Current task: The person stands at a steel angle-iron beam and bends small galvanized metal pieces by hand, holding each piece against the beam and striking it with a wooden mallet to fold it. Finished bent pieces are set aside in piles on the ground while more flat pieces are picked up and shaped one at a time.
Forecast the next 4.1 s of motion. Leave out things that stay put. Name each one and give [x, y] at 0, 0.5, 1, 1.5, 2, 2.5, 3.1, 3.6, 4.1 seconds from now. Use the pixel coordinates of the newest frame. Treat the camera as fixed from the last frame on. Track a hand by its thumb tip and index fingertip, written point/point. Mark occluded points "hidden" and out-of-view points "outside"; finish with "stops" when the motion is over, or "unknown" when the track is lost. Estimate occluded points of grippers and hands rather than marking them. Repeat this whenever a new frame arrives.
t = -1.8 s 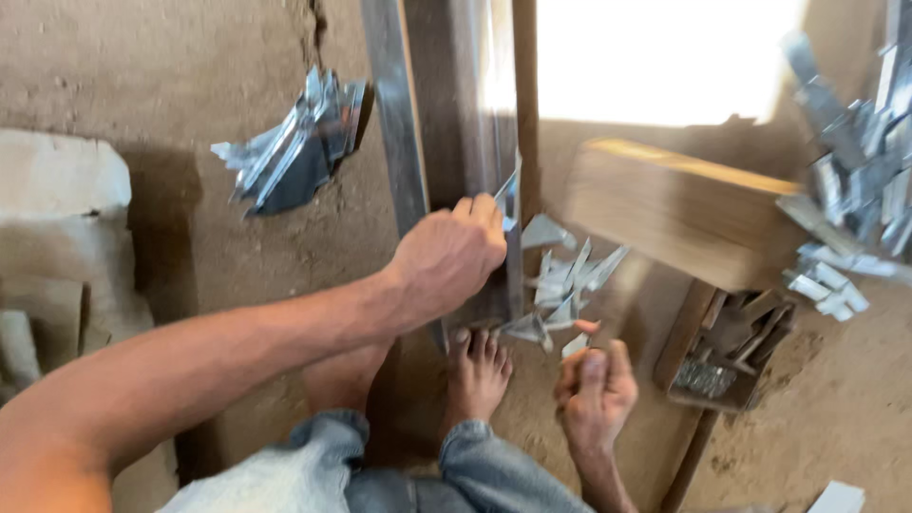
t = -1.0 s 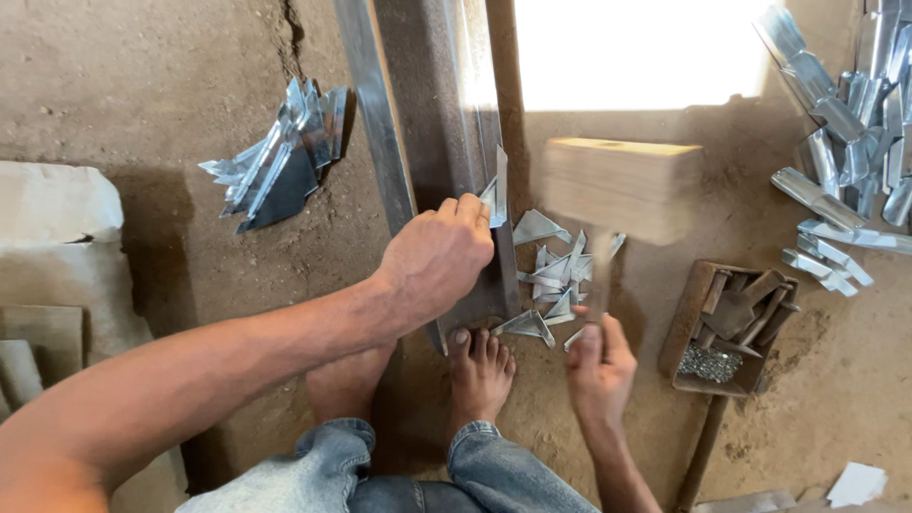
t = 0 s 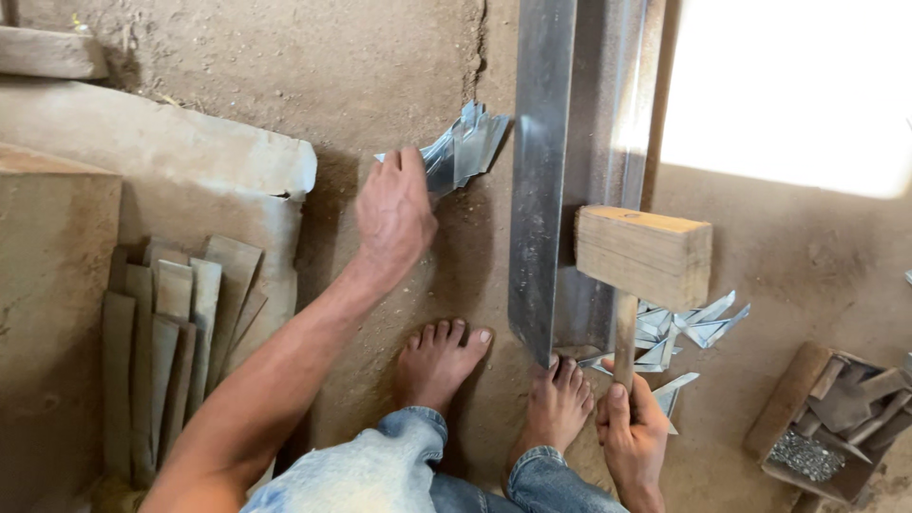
wooden mallet: [643, 256] [674, 259] [748, 286] [674, 245] [706, 256] [745, 341] [858, 406] [608, 250] [744, 303]
triangular galvanized metal piece: hidden [431, 161] [542, 267] [536, 254] [533, 254] [537, 250] [532, 248] [518, 248] [617, 234]
left hand: [410, 186]/[409, 169] [427, 192]/[415, 172] [529, 265]/[543, 232] [536, 258]/[539, 224] [530, 256]/[539, 225] [529, 253]/[534, 224] [522, 256]/[520, 233] [518, 253]/[500, 234] [566, 261]/[568, 255]
right hand: [617, 386]/[608, 364] [632, 393]/[622, 370] [646, 419]/[650, 386] [645, 399]/[636, 386] [640, 377]/[638, 387] [633, 395]/[635, 396] [703, 437]/[660, 409] [592, 377]/[575, 392] [657, 412]/[649, 402]

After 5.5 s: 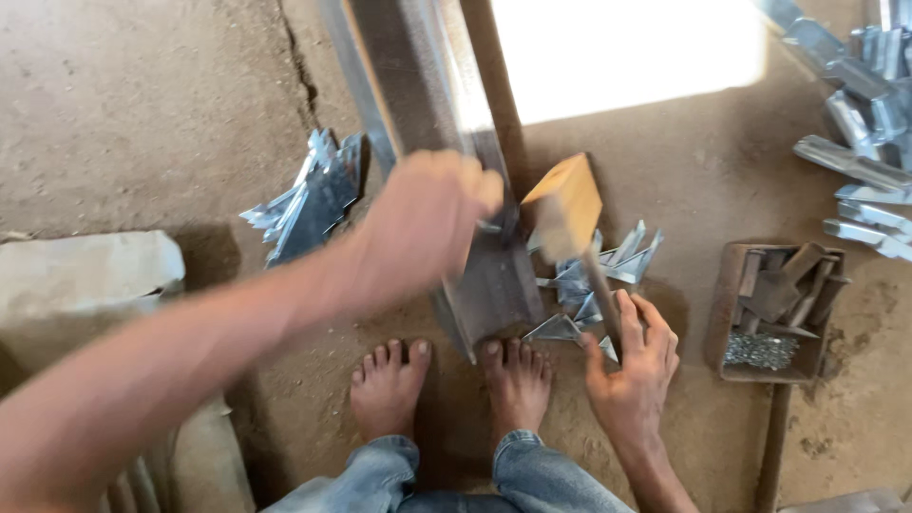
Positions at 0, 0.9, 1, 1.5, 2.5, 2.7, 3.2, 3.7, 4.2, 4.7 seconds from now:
wooden mallet: [564, 204] [569, 214] [575, 206] [578, 227] [787, 294] [578, 202] [820, 294] [854, 377] [556, 198] [649, 152]
triangular galvanized metal piece: [489, 225] [435, 226] [437, 221] [440, 231] [438, 231] [440, 231] [443, 229] [443, 226] [436, 228] [523, 192]
left hand: [460, 221]/[474, 206] [393, 219]/[390, 212] [396, 222]/[393, 215] [411, 232]/[398, 223] [411, 226]/[403, 226] [412, 227]/[404, 225] [412, 222]/[406, 217] [432, 231]/[410, 197] [443, 242]/[405, 205] [495, 240]/[510, 210]
right hand: [589, 336]/[622, 291] [588, 316]/[610, 299] [607, 319]/[624, 307] [578, 353]/[576, 353] [661, 393]/[630, 365] [580, 342]/[580, 343] [648, 370]/[613, 359] [766, 413]/[676, 379] [562, 321]/[549, 347] [620, 312]/[616, 289]

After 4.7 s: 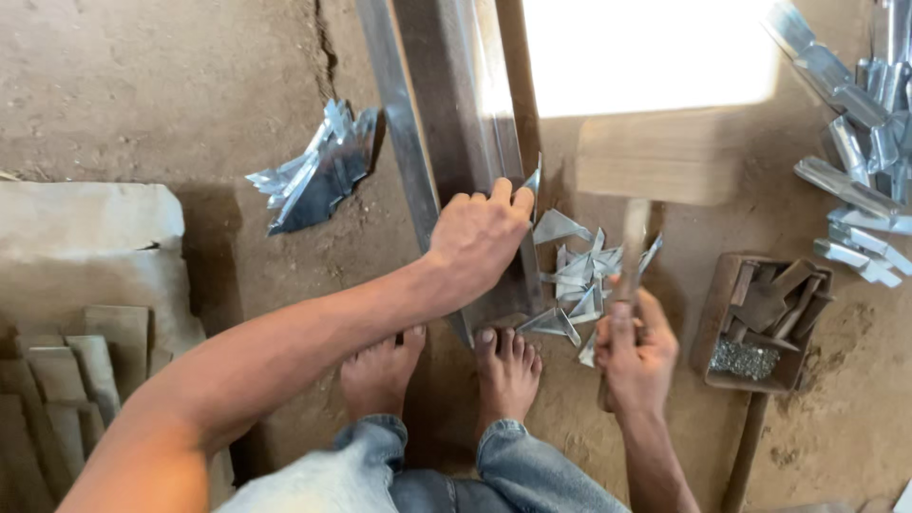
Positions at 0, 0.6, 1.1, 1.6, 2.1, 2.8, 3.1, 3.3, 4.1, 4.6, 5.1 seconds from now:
wooden mallet: [658, 157] [581, 199] [565, 206] [709, 209] [549, 218] [599, 207] [591, 185] [710, 258] [810, 388] [602, 199] [836, 274]
triangular galvanized metal piece: [530, 185] [505, 203] [504, 202] [530, 210] [610, 246] stops
triangular galvanized metal piece: hidden hidden hidden hidden [329, 170] [444, 240] [447, 239] [447, 239] [452, 237] stops
left hand: [500, 229]/[518, 200] [474, 253]/[487, 220] [477, 249]/[489, 218] [497, 256]/[507, 237] [325, 203]/[307, 178] [444, 242]/[440, 228] [455, 232]/[443, 234] [444, 246]/[447, 223] [446, 246]/[450, 221] [447, 247]/[439, 227] [456, 238]/[433, 218]
right hand: [616, 311]/[612, 289] [576, 334]/[574, 310] [578, 325]/[585, 304] [630, 329]/[621, 312] [546, 340]/[542, 319] [580, 352]/[576, 347] [586, 346]/[575, 342] [626, 362]/[603, 354] [651, 394]/[617, 359] [588, 338]/[577, 341] [705, 385]/[646, 362]

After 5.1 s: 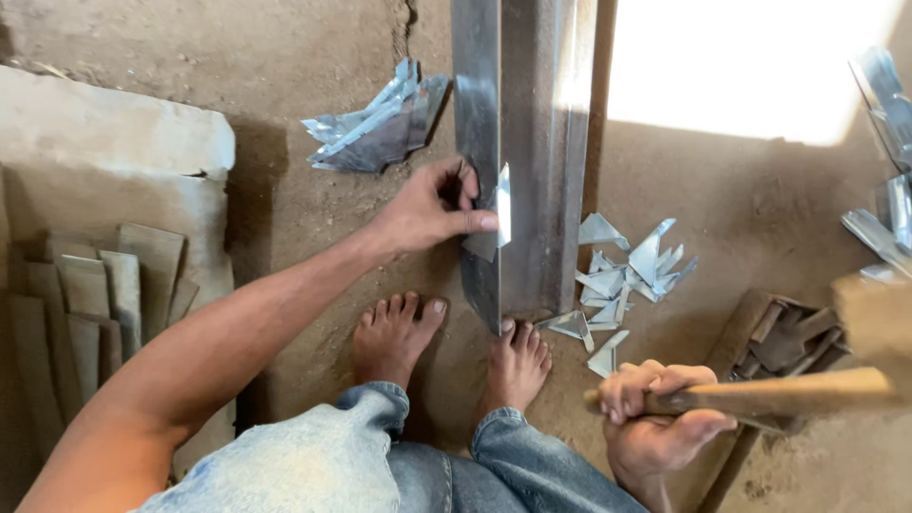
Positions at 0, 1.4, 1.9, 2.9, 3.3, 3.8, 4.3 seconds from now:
wooden mallet: [876, 335] [765, 222] [647, 207] [630, 226] [626, 221] [781, 225] [683, 267]
triangular galvanized metal piece: [494, 221] [545, 186] [541, 185] [508, 319] [490, 196] stops
left hand: [494, 225]/[474, 200] [541, 162]/[583, 108] [529, 164]/[577, 108] [504, 290]/[501, 276] [453, 183]/[449, 180] [454, 183]/[443, 178] [454, 180]/[442, 176]
right hand: [717, 417]/[659, 382] [622, 352]/[650, 324] [589, 360]/[612, 332] [549, 334]/[565, 312] [600, 331]/[626, 323] [634, 370]/[641, 358] [608, 384]/[598, 384]

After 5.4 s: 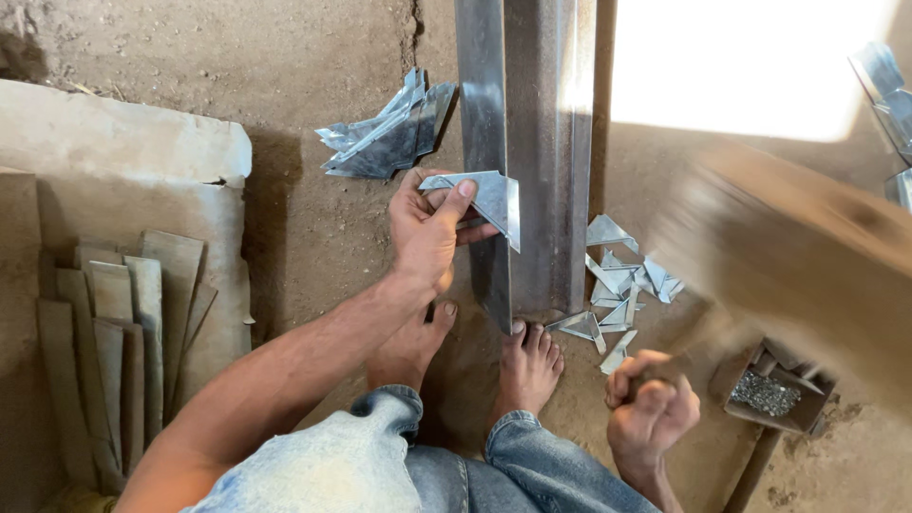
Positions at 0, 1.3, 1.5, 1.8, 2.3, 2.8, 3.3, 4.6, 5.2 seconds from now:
wooden mallet: [791, 271] [616, 203] [819, 275] [822, 214] [827, 265] [704, 199] [781, 213] [669, 233] [597, 227]
triangular galvanized metal piece: [493, 200] [485, 197] [485, 196] [485, 191] [480, 200] [481, 199] [566, 204] [548, 214] [674, 267]
left hand: [467, 182]/[455, 181] [465, 182]/[458, 180] [465, 181]/[459, 178] [471, 175]/[459, 149] [489, 203]/[461, 170] [494, 204]/[469, 163] [525, 245]/[552, 220] [519, 250]/[526, 236] [381, 162]/[381, 130]
right hand: [654, 381]/[622, 363] [601, 347]/[576, 352] [619, 350]/[591, 341] [670, 362]/[634, 352] [654, 373]/[608, 360] [607, 336]/[585, 346] [655, 351]/[651, 328] [616, 363]/[620, 345] [578, 358]/[577, 334]

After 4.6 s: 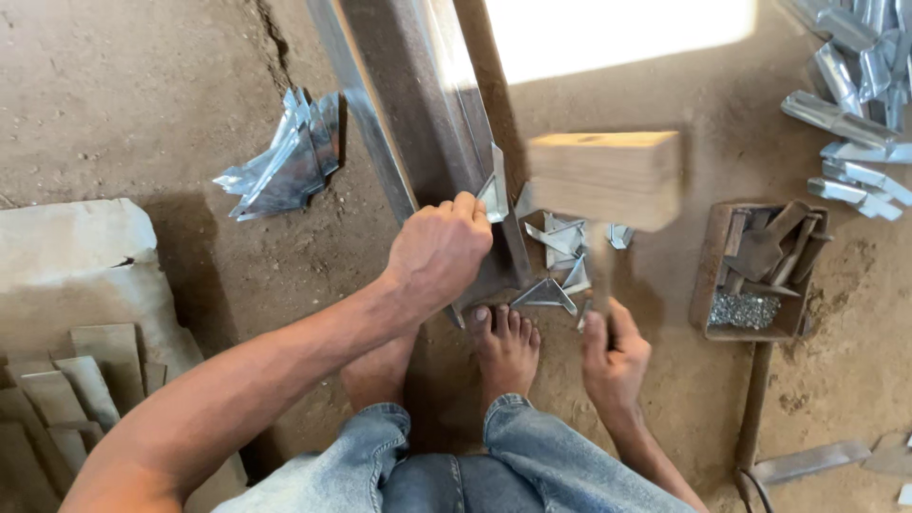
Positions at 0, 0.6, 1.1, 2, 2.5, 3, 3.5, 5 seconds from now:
wooden mallet: [604, 178] [541, 190] [615, 169] [622, 138] [702, 165] [752, 281] [632, 128] [590, 150]
triangular galvanized metal piece: [493, 190] [624, 208] hidden hidden hidden hidden hidden hidden
triangular galvanized metal piece: hidden [308, 159] [423, 227] [424, 224] [423, 224] [430, 218] [429, 218] [480, 174]
left hand: [465, 237]/[468, 220] [304, 189]/[292, 158] [418, 236]/[427, 202] [416, 234]/[421, 207] [416, 232]/[419, 205] [418, 230]/[414, 210] [424, 227]/[411, 207] [482, 150]/[461, 129]
right hand: [592, 318]/[594, 300] [557, 323]/[552, 300] [578, 330]/[589, 290] [585, 302]/[578, 300] [629, 326]/[606, 316] [635, 341]/[599, 342] [587, 295]/[573, 308] [587, 318]/[595, 285]

